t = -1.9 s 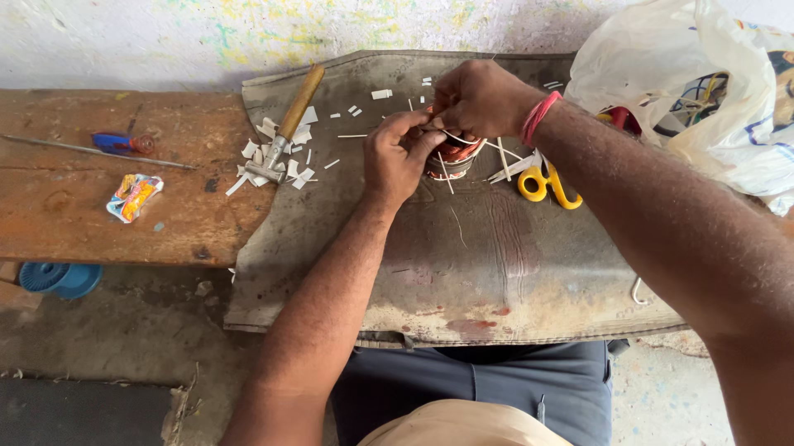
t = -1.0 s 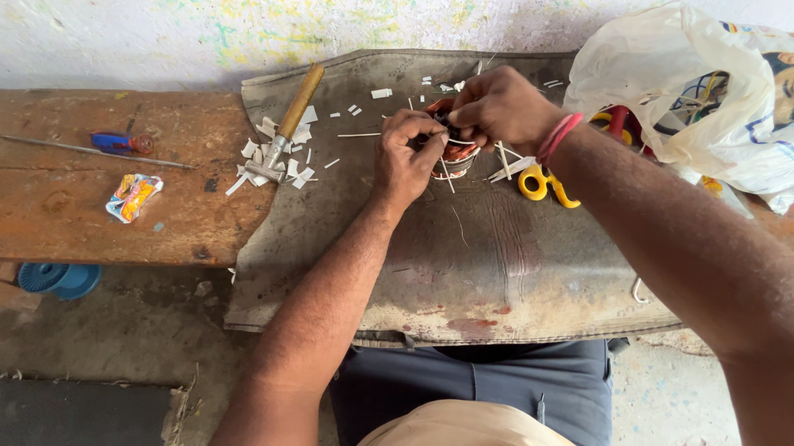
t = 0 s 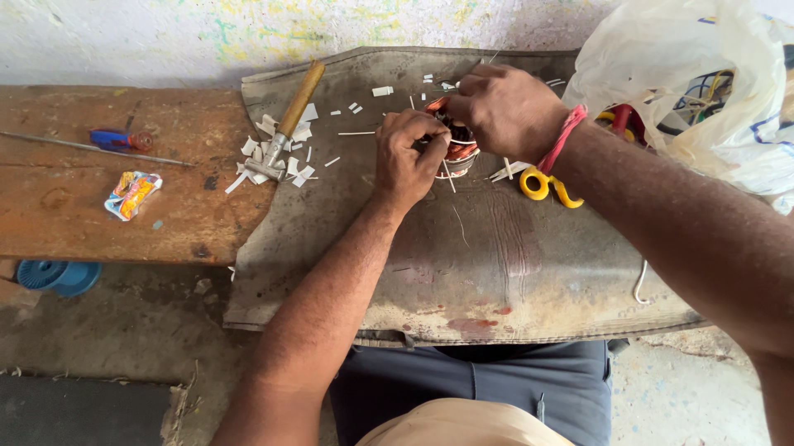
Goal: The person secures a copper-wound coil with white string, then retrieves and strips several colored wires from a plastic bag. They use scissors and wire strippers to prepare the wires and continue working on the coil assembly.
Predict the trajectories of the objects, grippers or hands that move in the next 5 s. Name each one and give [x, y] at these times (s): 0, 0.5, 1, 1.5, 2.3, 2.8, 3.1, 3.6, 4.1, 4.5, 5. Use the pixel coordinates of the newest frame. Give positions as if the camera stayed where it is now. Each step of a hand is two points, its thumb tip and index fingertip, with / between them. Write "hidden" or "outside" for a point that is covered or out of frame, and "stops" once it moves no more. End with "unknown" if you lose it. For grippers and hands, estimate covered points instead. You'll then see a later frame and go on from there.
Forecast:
right hand: [468, 128]/[456, 110] [460, 137]/[464, 137] [463, 114]/[460, 104] [456, 112]/[461, 108] [464, 117]/[462, 110] [459, 115]/[468, 119] [458, 116]/[470, 122] [471, 116]/[475, 111] [468, 115]/[473, 116] [459, 152]/[463, 149] [466, 121]/[470, 117]

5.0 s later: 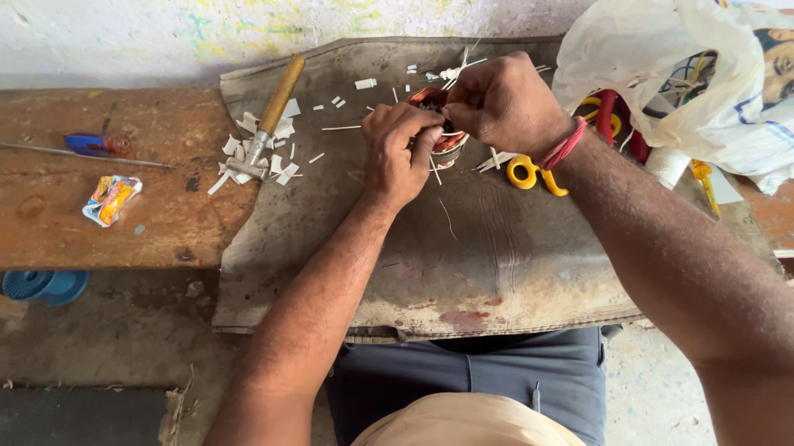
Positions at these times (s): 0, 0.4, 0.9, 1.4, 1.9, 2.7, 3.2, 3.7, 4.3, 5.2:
yellow-handled scissors: [531, 167] [531, 167] [531, 167] [531, 167] [531, 167] [531, 167] [531, 167] [531, 167] [532, 135] [544, 192]
right hand: [455, 112]/[458, 108] [460, 142]/[462, 146] [459, 116]/[463, 116] [461, 116]/[465, 113] [460, 116]/[464, 112] [464, 125]/[465, 133] [466, 117]/[465, 117] [461, 144]/[460, 141] [531, 171]/[552, 154] [578, 256]/[572, 192]

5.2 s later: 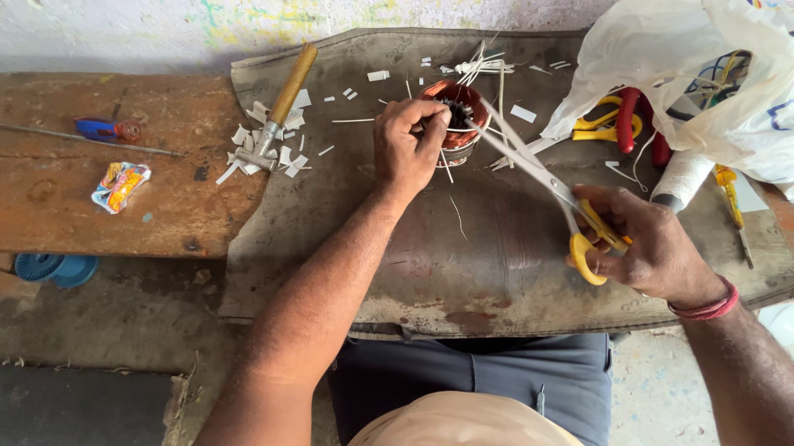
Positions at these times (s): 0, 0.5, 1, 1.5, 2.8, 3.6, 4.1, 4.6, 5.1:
yellow-handled scissors: [556, 190] [537, 186] [538, 188] [581, 146] [583, 116] stops
left hand: [445, 113]/[443, 112] [445, 115]/[450, 105] [446, 116]/[449, 109] [445, 126]/[445, 110] [441, 125]/[435, 124] [441, 126]/[438, 124] [442, 123]/[438, 124] [411, 143]/[420, 111] [420, 138]/[426, 110]
right hand: [589, 256]/[585, 189] [558, 241]/[550, 183] [568, 241]/[550, 190] [582, 200]/[588, 170] [454, 111]/[457, 101] [459, 105]/[469, 99] [469, 94]/[477, 84] [462, 144]/[457, 99] [456, 141]/[448, 115]

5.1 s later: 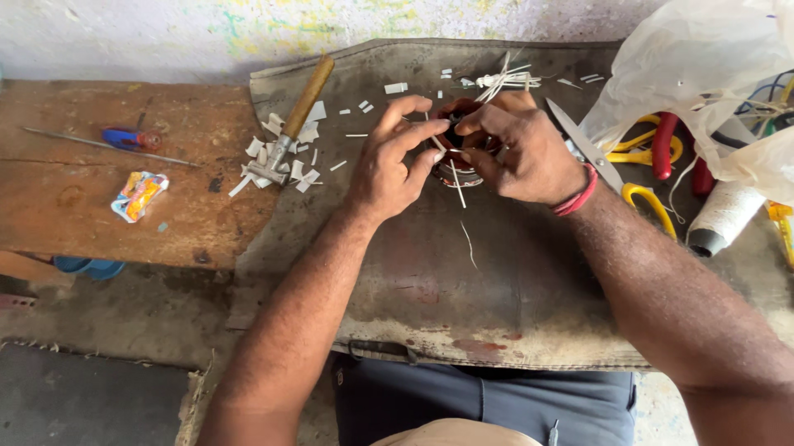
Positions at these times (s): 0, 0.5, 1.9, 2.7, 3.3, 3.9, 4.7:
left hand: [438, 153]/[445, 125] [457, 134]/[454, 117] [473, 135]/[471, 126] [449, 134]/[453, 107] [456, 130]/[454, 126] [466, 134]/[473, 125] [444, 139]/[451, 108]
right hand: [475, 159]/[467, 132] [486, 138]/[484, 111] [484, 139]/[488, 128] [498, 149]/[503, 133] [498, 145]/[508, 137] [495, 154]/[497, 115] [479, 151]/[478, 137]

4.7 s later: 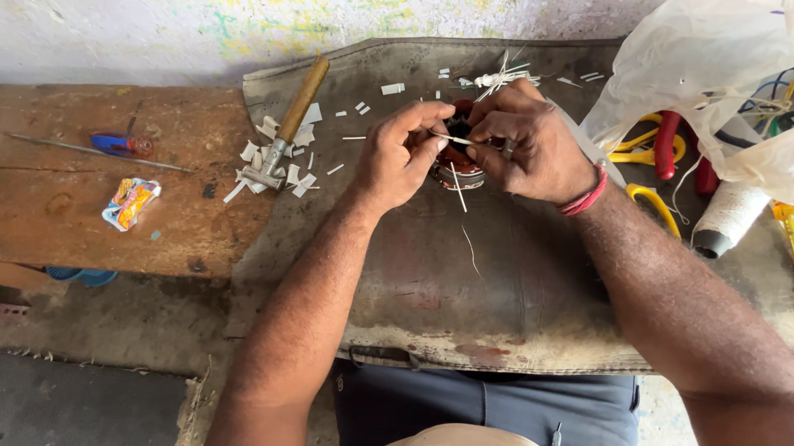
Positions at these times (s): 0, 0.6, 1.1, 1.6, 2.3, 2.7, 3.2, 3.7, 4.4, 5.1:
white plastic bag of wires: [710, 94] [710, 94] [710, 94] [710, 94] [710, 94] [710, 94] [710, 94] [710, 94] outside outside
left hand: [439, 142]/[446, 110] [438, 135]/[428, 153] [443, 127]/[430, 140] [450, 139]/[429, 130] [445, 139]/[424, 100] [445, 138]/[440, 109] [445, 139]/[443, 125] [419, 119]/[409, 92] [407, 111]/[408, 109] [409, 107]/[411, 117]
right hand: [477, 156]/[475, 141] [492, 166]/[481, 151] [471, 174]/[474, 159] [463, 166]/[484, 167] [461, 164]/[477, 166] [461, 166]/[476, 165] [461, 166]/[476, 164] [745, 48]/[730, 50] outside outside

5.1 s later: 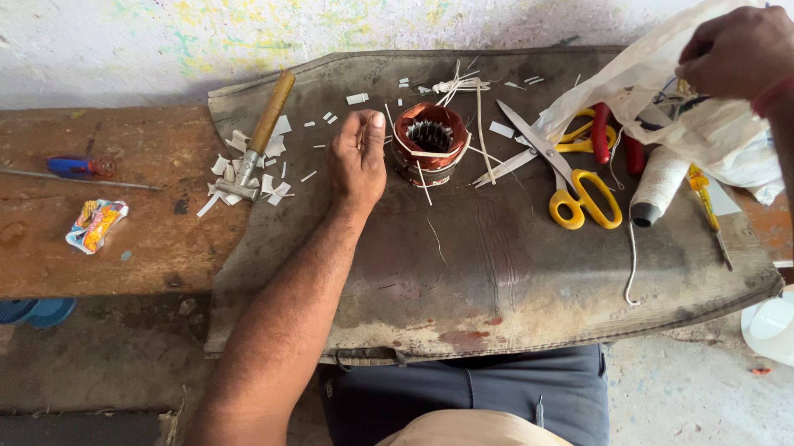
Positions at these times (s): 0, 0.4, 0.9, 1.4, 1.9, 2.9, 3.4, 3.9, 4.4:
white plastic bag of wires: [689, 105] [675, 88] [697, 113] [689, 94] [680, 99] [686, 104] [692, 122] stops
yellow wire: hidden hidden hidden hidden hidden hidden [494, 234] [560, 211] [560, 211]
right hand: [676, 64]/[688, 58] [587, 145]/[577, 121] [739, 82]/[738, 73] [675, 97]/[663, 79] [687, 53]/[706, 47] [660, 56]/[647, 55] [493, 208]/[488, 200] [607, 161]/[636, 124] [549, 172]/[553, 144]

